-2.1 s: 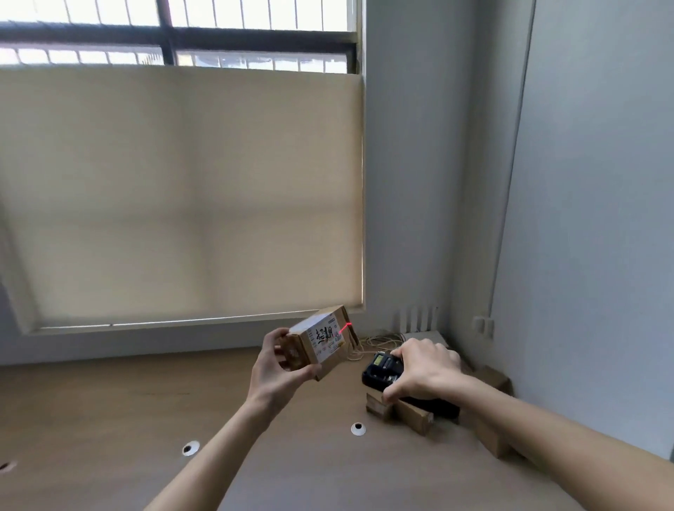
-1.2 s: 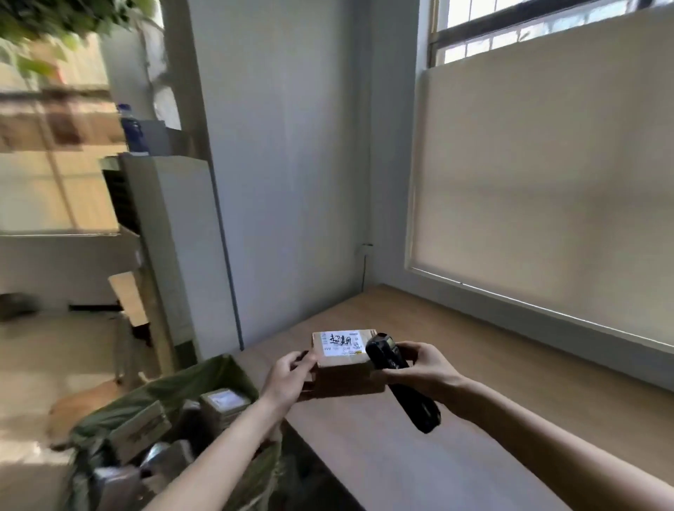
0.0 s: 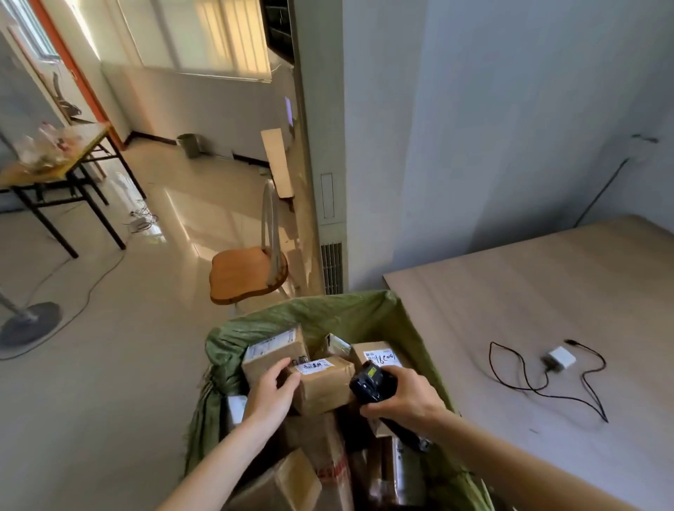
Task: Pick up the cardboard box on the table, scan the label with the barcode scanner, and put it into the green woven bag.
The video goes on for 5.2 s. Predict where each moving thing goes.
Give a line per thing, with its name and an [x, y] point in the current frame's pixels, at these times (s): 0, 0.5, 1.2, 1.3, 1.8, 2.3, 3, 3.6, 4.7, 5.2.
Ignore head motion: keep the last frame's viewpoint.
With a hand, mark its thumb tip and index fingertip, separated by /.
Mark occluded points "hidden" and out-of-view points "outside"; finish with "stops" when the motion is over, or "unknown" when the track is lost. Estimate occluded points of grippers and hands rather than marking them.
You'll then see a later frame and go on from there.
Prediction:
black barcode scanner: [388, 406] [605, 461] hidden hidden hidden hidden hidden hidden hidden hidden
small cardboard box with handwritten label: [321, 384] [331, 395] stops
left hand: [297, 367]/[291, 355] [448, 329]/[436, 308] unknown
right hand: [359, 414]/[371, 380] [536, 452]/[559, 391] unknown

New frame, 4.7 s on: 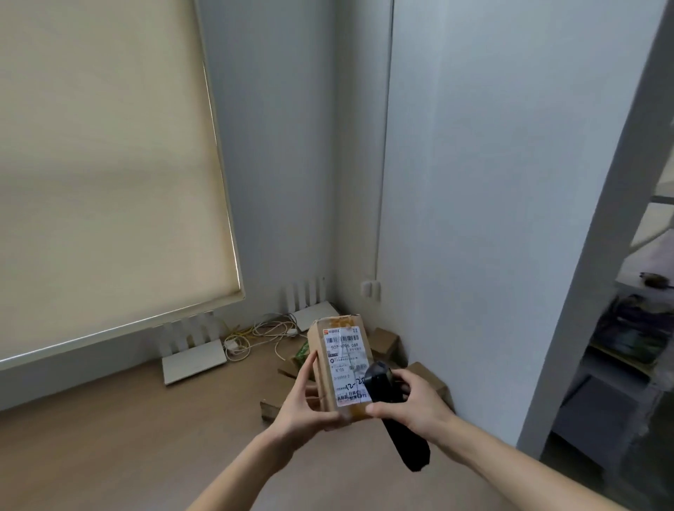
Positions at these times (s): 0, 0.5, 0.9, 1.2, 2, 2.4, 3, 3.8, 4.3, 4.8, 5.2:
black barcode scanner: [396, 417] [392, 414] [399, 415] [398, 407] [399, 411] [395, 422] outside hidden hidden hidden hidden
cardboard box with orange tape: [342, 368] [325, 372] [327, 379] [325, 387] [294, 383] [284, 399] outside hidden hidden hidden hidden
left hand: [347, 425]/[322, 353] [335, 425]/[285, 341] [337, 399]/[281, 344] [335, 404]/[270, 336] [304, 399]/[238, 336] [294, 415]/[223, 349] outside/[6, 474] unknown
right hand: [364, 416]/[378, 381] [359, 426]/[367, 372] [367, 429]/[369, 373] [367, 430]/[367, 376] [361, 434]/[371, 378] [352, 448]/[361, 388] outside/[260, 486] unknown

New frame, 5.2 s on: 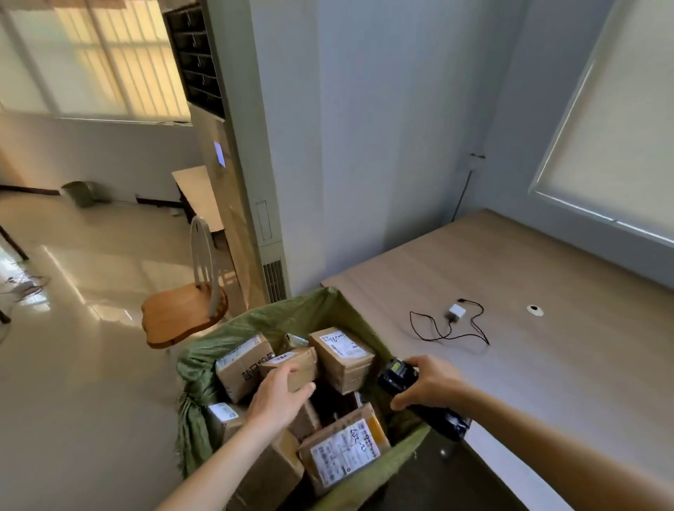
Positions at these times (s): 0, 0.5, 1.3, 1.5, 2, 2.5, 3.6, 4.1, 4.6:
black barcode scanner: [423, 399] outside hidden hidden hidden hidden hidden hidden hidden
left hand: [315, 383]/[300, 366] outside/[628, 351] unknown
right hand: [388, 407]/[396, 378] outside unknown

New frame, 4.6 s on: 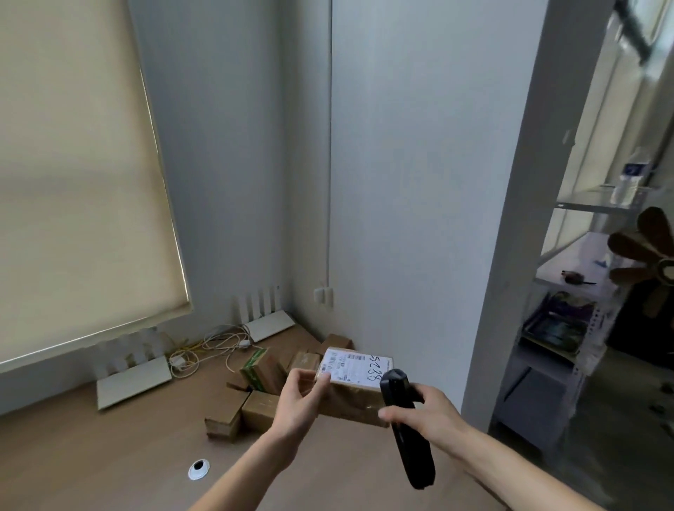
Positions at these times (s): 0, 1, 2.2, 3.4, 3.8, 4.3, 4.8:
black barcode scanner: [408, 428] [499, 502] outside hidden hidden hidden hidden
cardboard box marked 5288: [354, 386] [382, 467] outside hidden hidden hidden hidden
left hand: [330, 374]/[323, 378] [356, 438]/[354, 416] outside/[223, 498] unknown
right hand: [383, 417]/[386, 399] outside/[467, 474] outside unknown

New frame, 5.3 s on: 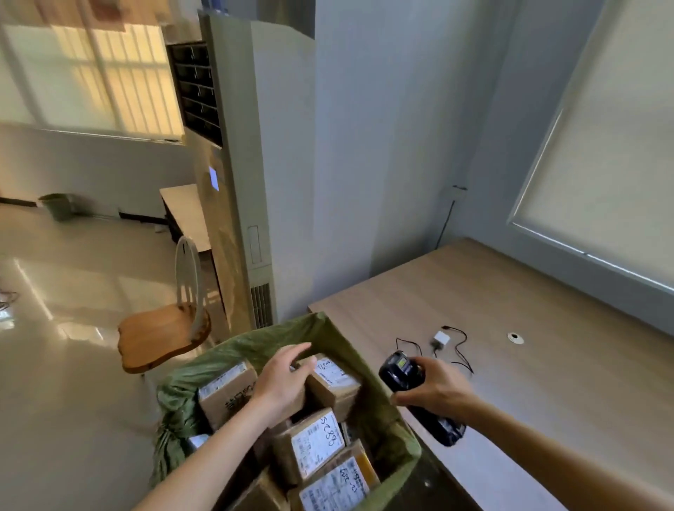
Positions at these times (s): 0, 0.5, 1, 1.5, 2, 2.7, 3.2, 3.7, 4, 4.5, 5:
black barcode scanner: [421, 398] outside hidden hidden hidden hidden hidden hidden hidden hidden hidden
left hand: [313, 358]/[311, 344] outside unknown
right hand: [389, 402]/[400, 372] outside unknown

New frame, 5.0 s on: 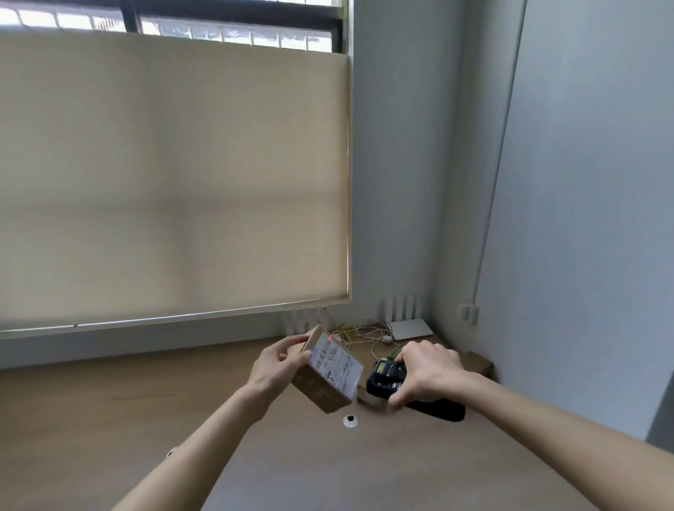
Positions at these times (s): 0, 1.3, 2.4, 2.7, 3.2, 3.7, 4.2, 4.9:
black barcode scanner: [415, 390] outside hidden hidden hidden outside outside [514, 488]
right hand: [384, 404]/[398, 368] outside unknown

